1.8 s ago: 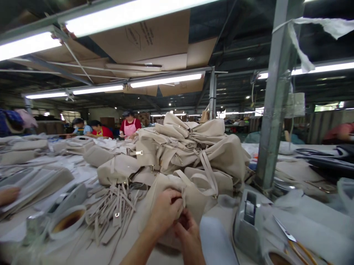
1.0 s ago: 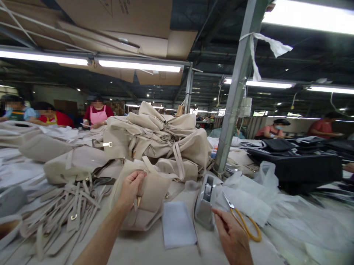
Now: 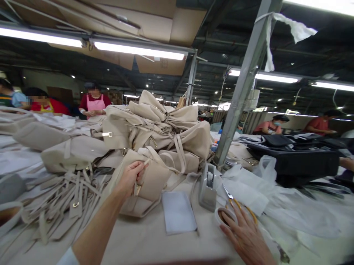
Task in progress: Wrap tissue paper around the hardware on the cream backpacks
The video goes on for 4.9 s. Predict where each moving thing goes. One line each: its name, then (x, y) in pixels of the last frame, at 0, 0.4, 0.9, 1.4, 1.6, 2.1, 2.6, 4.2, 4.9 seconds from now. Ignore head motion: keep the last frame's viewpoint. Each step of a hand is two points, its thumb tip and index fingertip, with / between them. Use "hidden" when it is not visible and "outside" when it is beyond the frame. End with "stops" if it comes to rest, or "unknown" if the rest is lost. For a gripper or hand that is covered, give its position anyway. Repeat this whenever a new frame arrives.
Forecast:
cream backpack: (138, 184) (137, 184) (140, 184) (138, 186) (136, 187) (129, 188) stops
white tissue paper sheet: (179, 212) (179, 212) (174, 208) (181, 206) (177, 200) (155, 200) (154, 198) (144, 188) (146, 192)
white tape roll with brown core: (226, 217) (226, 224) (226, 222) (226, 222) (226, 222) hidden hidden hidden hidden
left hand: (147, 164)/(145, 169) (147, 165)/(145, 169) (148, 165)/(146, 170) (149, 170)/(147, 173) (153, 173)/(148, 176) (148, 185)/(150, 176) (144, 172)/(144, 175) (140, 190)/(135, 190) (135, 203)/(140, 197)
right hand: (223, 226)/(221, 213) (224, 217)/(228, 216) (172, 215)/(174, 207) (178, 201)/(179, 210) (180, 200)/(179, 207) (167, 194)/(166, 184) (157, 186)/(154, 191) (143, 181)/(143, 179) unknown

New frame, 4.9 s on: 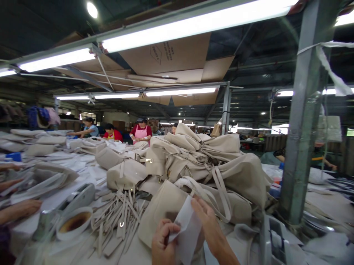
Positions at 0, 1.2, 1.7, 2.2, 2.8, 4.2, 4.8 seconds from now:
cream backpack: (169, 219) (174, 223) (174, 221) (172, 221) (170, 223) (175, 223) (170, 222)
white tissue paper sheet: (187, 230) (206, 231) (198, 233) (185, 233) (186, 227) (194, 241) (190, 242)
left hand: (175, 240)/(179, 234) (200, 214)/(198, 220) (198, 204)/(196, 208) (190, 209)/(186, 212) (183, 209)/(187, 214) (202, 217)/(195, 217) (198, 216)/(192, 217)

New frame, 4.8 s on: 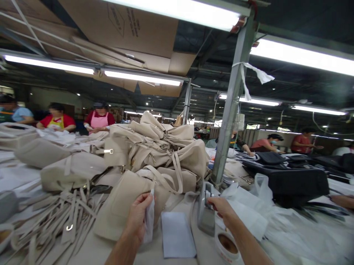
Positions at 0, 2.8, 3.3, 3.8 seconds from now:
left hand: (157, 195)/(152, 197) (155, 200)/(146, 205) (153, 200)/(147, 204) (152, 203)/(147, 204)

